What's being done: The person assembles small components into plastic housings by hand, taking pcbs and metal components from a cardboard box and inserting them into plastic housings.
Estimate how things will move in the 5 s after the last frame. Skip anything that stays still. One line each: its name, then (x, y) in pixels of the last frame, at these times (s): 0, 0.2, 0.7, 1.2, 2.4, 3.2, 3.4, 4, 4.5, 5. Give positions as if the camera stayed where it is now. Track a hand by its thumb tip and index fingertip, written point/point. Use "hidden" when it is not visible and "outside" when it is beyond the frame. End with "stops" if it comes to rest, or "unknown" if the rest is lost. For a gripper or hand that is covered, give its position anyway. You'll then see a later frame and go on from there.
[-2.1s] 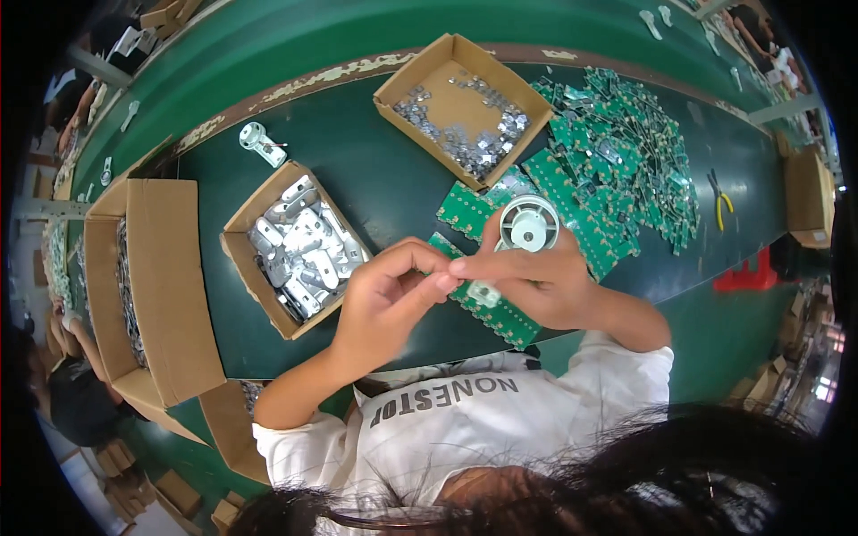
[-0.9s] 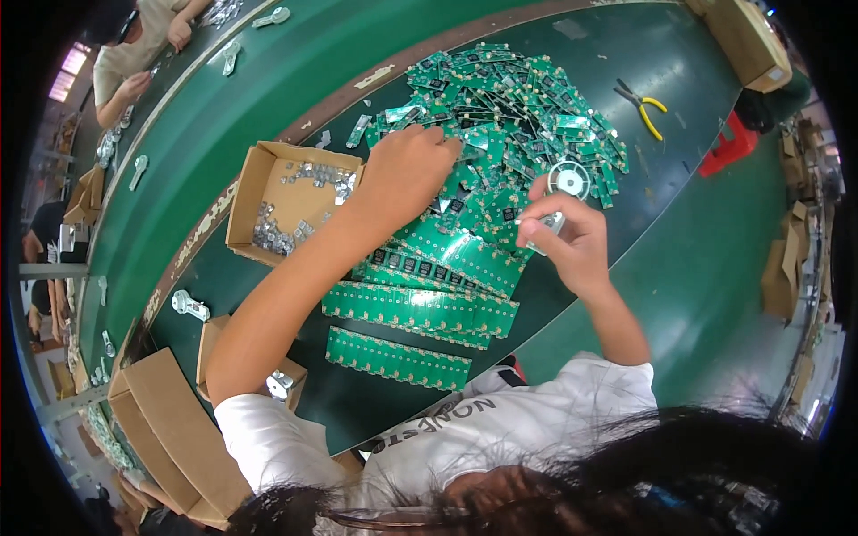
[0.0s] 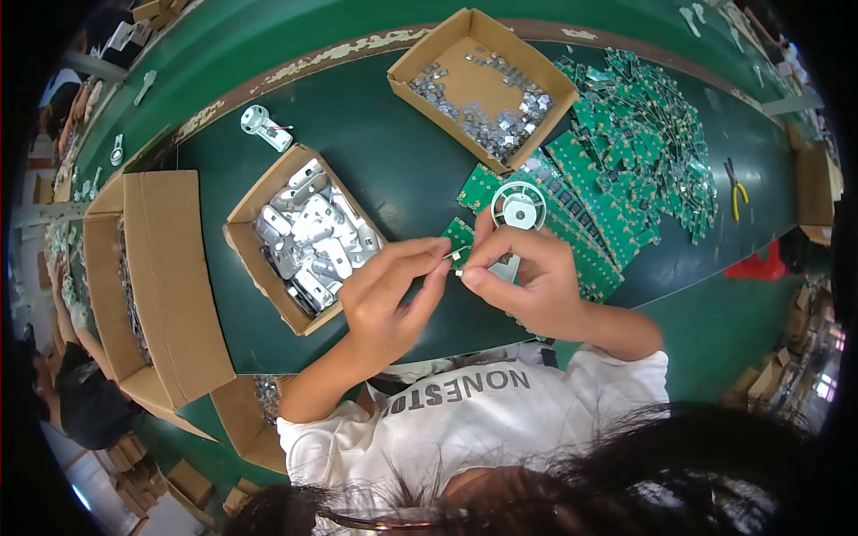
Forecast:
white plastic fan housing: (513, 228) (496, 224) (485, 218) (479, 222) (434, 238) (418, 237) (417, 236) (423, 257) (358, 69) outside
small green circuit board: (456, 253) (447, 263) (446, 258) (444, 256) (437, 279) (443, 267) (444, 267) (452, 287) (398, 97) hidden
left hand: (447, 265)/(442, 259) (451, 274)/(436, 265) (448, 268)/(439, 265) (443, 266)/(436, 260) (435, 265)/(435, 273) (433, 257)/(438, 259) (436, 262)/(437, 260) (454, 275)/(441, 261) (432, 284)/(378, 204) (331, 219)/(311, 219)
right hand: (464, 276)/(474, 272) (458, 277)/(468, 273) (453, 274)/(461, 268) (451, 271)/(462, 270) (454, 259)/(401, 223) (461, 255)/(442, 249) (464, 253)/(445, 246) (464, 271)/(457, 255) (389, 69)/(362, 21) outside

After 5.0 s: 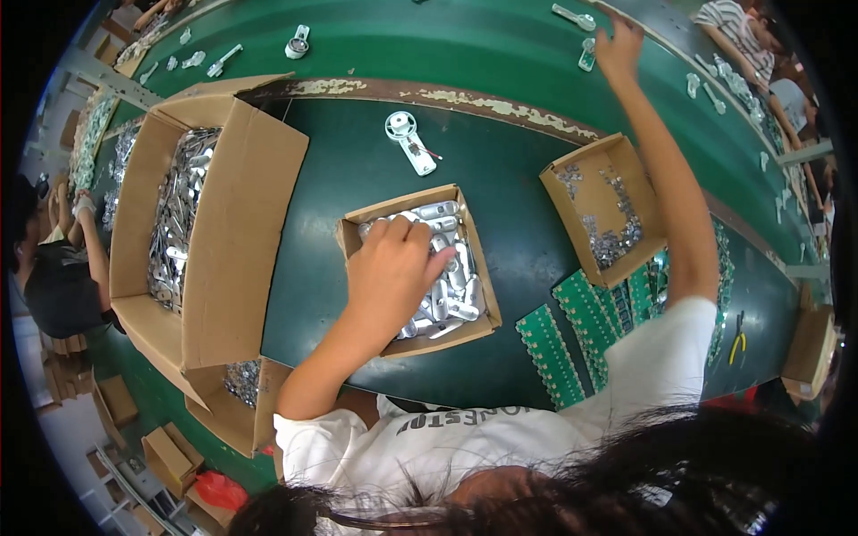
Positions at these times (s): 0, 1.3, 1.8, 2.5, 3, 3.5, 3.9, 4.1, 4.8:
oblong metal plate: hidden (417, 225) (457, 258) (458, 260) (461, 274) (466, 287) (468, 282) (461, 286) (476, 277)
white plastic fan housing: (298, 42) (298, 42) (298, 42) (298, 42) (298, 42) (298, 42) (298, 42) (298, 42) (409, 17)
left hand: (437, 254)/(419, 245) (418, 236)/(415, 230) (446, 254)/(459, 251) (458, 276)/(465, 277) (462, 284)/(459, 284) (462, 284)/(465, 275) (463, 275)/(455, 281) (462, 286)/(457, 284) (474, 283)/(469, 278)
right hand: (593, 31)/(594, 7) (457, 238)/(455, 236) (481, 272)/(471, 267) (479, 279)/(483, 277) (481, 286)/(484, 279) (484, 283)/(477, 273) (460, 37)/(462, 16) (542, 29)/(544, 24) (451, 38)/(437, 24)

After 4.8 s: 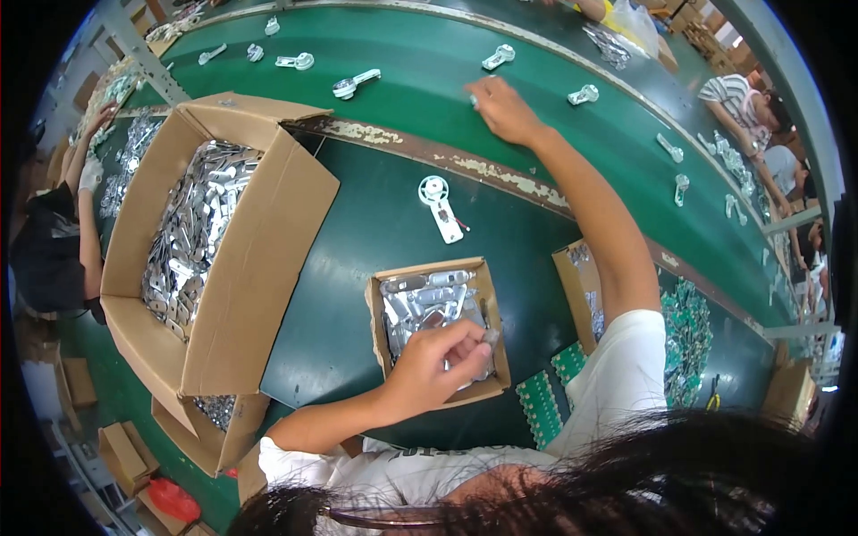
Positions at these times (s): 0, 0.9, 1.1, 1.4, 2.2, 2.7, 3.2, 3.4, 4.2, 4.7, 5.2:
white plastic fan housing: (476, 99) (504, 345) (506, 341) (509, 340) (506, 352) (602, 136) stops
white plastic fan housing: (355, 84) (355, 84) (355, 84) (355, 84) (355, 84) (355, 84) (464, 184) (499, 222) stops
oblong metal plate: hidden hidden hidden hidden hidden hidden hidden hidden hidden (486, 342) (469, 346)
small metal clip: hidden hidden hidden hidden hidden hidden hidden hidden hidden (496, 348) (475, 351)
left hand: (486, 351)/(480, 346) (481, 349)/(494, 346) (478, 347)/(492, 341) (484, 353)/(496, 344) (492, 365)/(495, 334) (487, 364)/(501, 339) (470, 366)/(492, 343) (472, 355)/(491, 330) (462, 331)/(458, 326) (465, 339)/(476, 334) (458, 341)/(470, 332)
right hand: (480, 105)/(470, 88) (487, 274)/(484, 257) (492, 269)/(488, 254) (488, 273)/(493, 251) (478, 266)/(476, 259) (457, 96)/(472, 69) (443, 151)/(458, 163) (474, 167)/(486, 176) (591, 300)/(593, 297) (501, 364)/(502, 349) (477, 363)/(482, 352)

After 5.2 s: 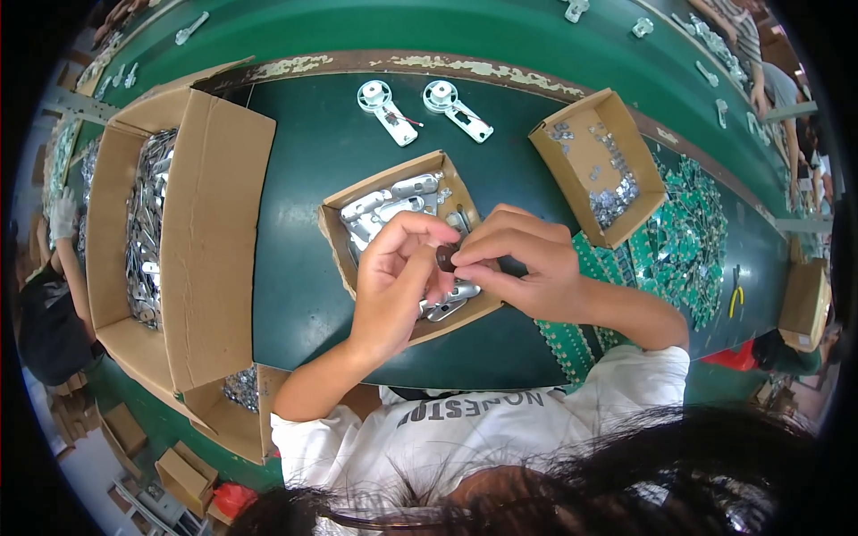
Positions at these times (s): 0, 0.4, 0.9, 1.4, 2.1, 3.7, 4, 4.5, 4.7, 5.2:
white plastic fan housing: (456, 110) (456, 110) (456, 110) (456, 110) (456, 110) (456, 110) (456, 110) (497, 160) (473, 239) (485, 245)
oblong metal plate: (448, 257) (464, 252) (466, 251) (464, 255) (464, 255) (467, 258) (463, 264) (464, 257) (459, 270) hidden
small metal clip: (456, 263) (465, 252) (467, 252) (469, 251) (465, 253) (470, 250) (460, 249) (466, 242) hidden hidden
left hand: (435, 254)/(445, 240) (459, 263)/(465, 226) (460, 260)/(467, 243) (450, 255)/(453, 243) (451, 255)/(448, 242) (458, 262)/(455, 231) (459, 263)/(458, 237) (458, 256)/(465, 231) (457, 260)/(468, 242) (464, 267)/(473, 247)
right hand: (463, 277)/(463, 261) (481, 256)/(477, 249) (482, 264)/(473, 251) (481, 262)/(480, 249) (481, 260)/(480, 247) (477, 262)/(489, 257) (499, 106)/(493, 74) (461, 138)/(484, 110) (457, 235)/(464, 189) (460, 230)/(455, 193)

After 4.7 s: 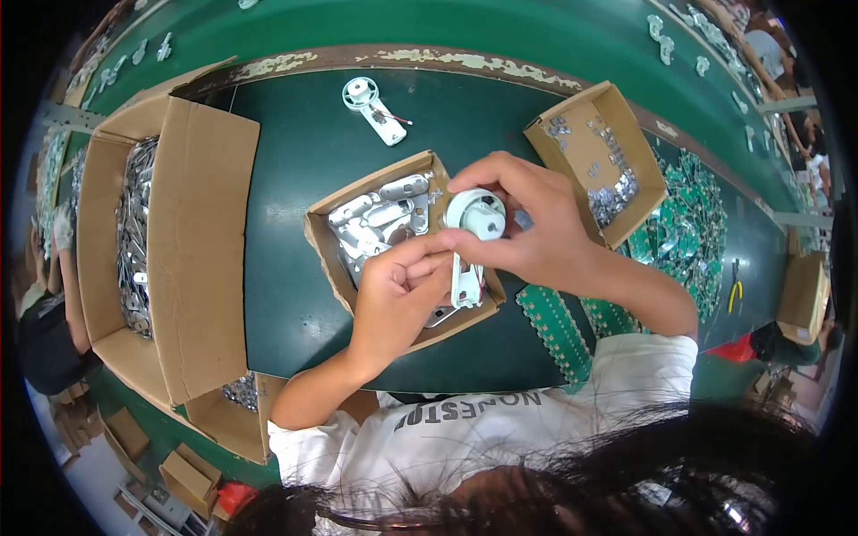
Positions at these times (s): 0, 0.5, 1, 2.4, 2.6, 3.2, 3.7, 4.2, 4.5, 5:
white plastic fan housing: (471, 245) (484, 252) (479, 249) (660, 45) stops
left hand: (454, 265)/(465, 245) (461, 272)/(470, 251) (463, 266)/(469, 244) (439, 271)/(430, 239) (438, 272)/(432, 244) (416, 253)/(408, 244) (455, 271)/(457, 250) (453, 266)/(447, 257) (453, 265)/(452, 250) (467, 278)/(479, 255)
right hand: (454, 240)/(460, 192) (457, 236)/(451, 196) (451, 232)/(451, 190) (550, 4)/outside (603, 168)/(604, 152) (598, 175)/(600, 171) (487, 276)/(491, 264) (487, 274)/(483, 254) (490, 265)/(487, 246) (490, 267)/(495, 257)

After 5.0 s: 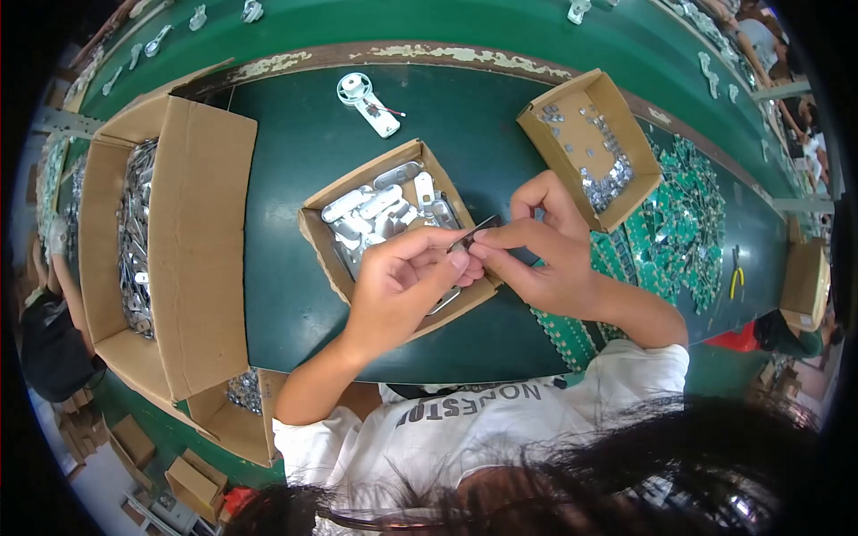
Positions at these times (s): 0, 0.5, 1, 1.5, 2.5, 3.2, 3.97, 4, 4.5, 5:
oblong metal plate: (471, 234) (457, 256) (467, 248) (467, 247) (475, 257) (462, 238) (452, 252) (452, 251) hidden hidden
white plastic fan housing: (252, 11) (252, 11) (252, 11) hidden hidden outside (464, 223) (464, 223) (458, 213) (457, 223)
left hand: (462, 261)/(473, 238) (463, 261)/(470, 254) (468, 266)/(475, 242) (465, 264)/(477, 241) (459, 261)/(467, 241) (451, 247)/(456, 229) (447, 247)/(460, 236) (447, 247)/(461, 237) (450, 251)/(454, 227) (453, 247)/(458, 222)
right hand: (484, 250)/(489, 239) (479, 261)/(480, 250) (482, 260)/(490, 251) (482, 252)/(487, 241) (489, 261)/(497, 219) outside (426, 204)/(433, 187) (427, 202)/(433, 186) (420, 188)/(433, 171) (426, 191)/(435, 180)

